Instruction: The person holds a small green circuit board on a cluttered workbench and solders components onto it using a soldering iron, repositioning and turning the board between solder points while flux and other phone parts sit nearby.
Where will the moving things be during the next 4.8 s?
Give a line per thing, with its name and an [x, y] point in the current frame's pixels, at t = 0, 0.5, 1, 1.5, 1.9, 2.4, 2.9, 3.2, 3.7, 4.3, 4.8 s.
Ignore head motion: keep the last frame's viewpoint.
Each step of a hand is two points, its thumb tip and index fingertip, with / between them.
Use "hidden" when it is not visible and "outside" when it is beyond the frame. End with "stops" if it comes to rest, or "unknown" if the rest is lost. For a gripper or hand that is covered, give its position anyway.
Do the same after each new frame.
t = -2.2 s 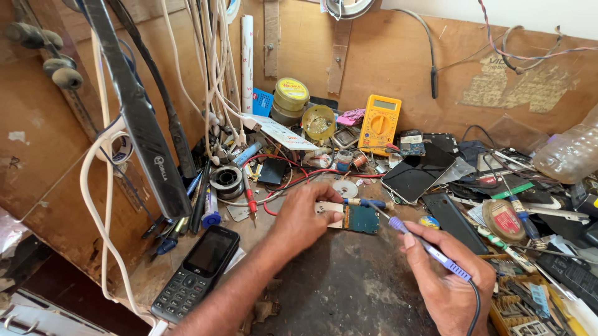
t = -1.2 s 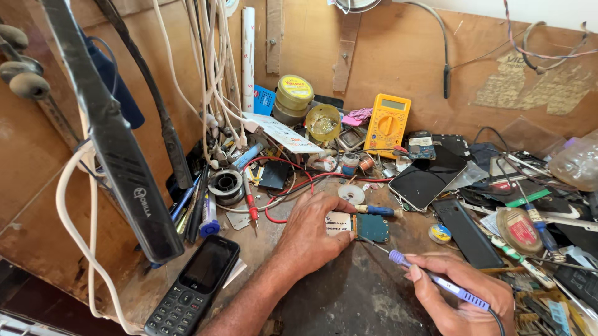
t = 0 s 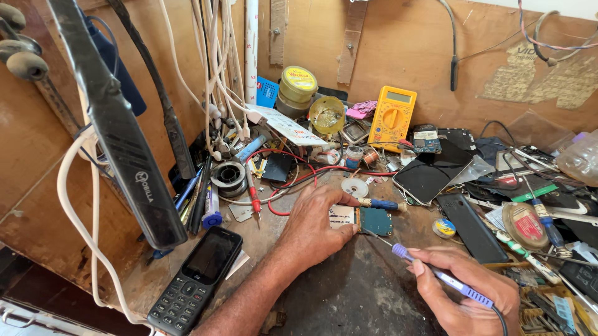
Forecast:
green circuit board with white display: [362, 219] [361, 220] [360, 199] [366, 208] [353, 187] [357, 199] stops
purple soldering iron: [434, 271] [437, 270] [462, 251] [460, 249] [458, 249] [446, 256] [432, 251] [425, 254] stops
left hand: [353, 229]/[350, 208] [352, 229]/[350, 207] [350, 205]/[347, 189] [357, 204]/[354, 195] [347, 186]/[344, 177] [351, 202]/[350, 186] [348, 208]/[350, 188] stops
right hand: [420, 268]/[419, 254] [423, 266]/[421, 253] [451, 244]/[451, 227] [450, 242]/[450, 226] [446, 243]/[448, 225] [431, 250]/[428, 237] [418, 248]/[415, 233] [408, 253]/[410, 235] stops

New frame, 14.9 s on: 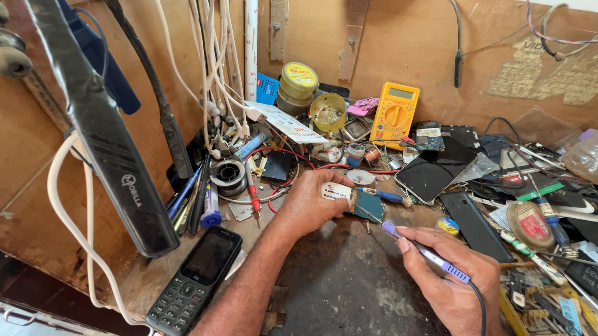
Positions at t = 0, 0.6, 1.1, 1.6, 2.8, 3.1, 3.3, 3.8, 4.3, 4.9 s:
purple soldering iron: [420, 248] [421, 248] [420, 248] [421, 248] [419, 246] [432, 247] [437, 247] [438, 245] [433, 250] [432, 251]
right hand: [404, 247]/[406, 229] [405, 247]/[406, 228] [405, 246]/[406, 229] [405, 245]/[406, 228] [403, 244]/[406, 227] [415, 242]/[418, 227] [419, 240]/[425, 225] [423, 241]/[422, 228] [419, 246]/[418, 234] [418, 248]/[418, 235]

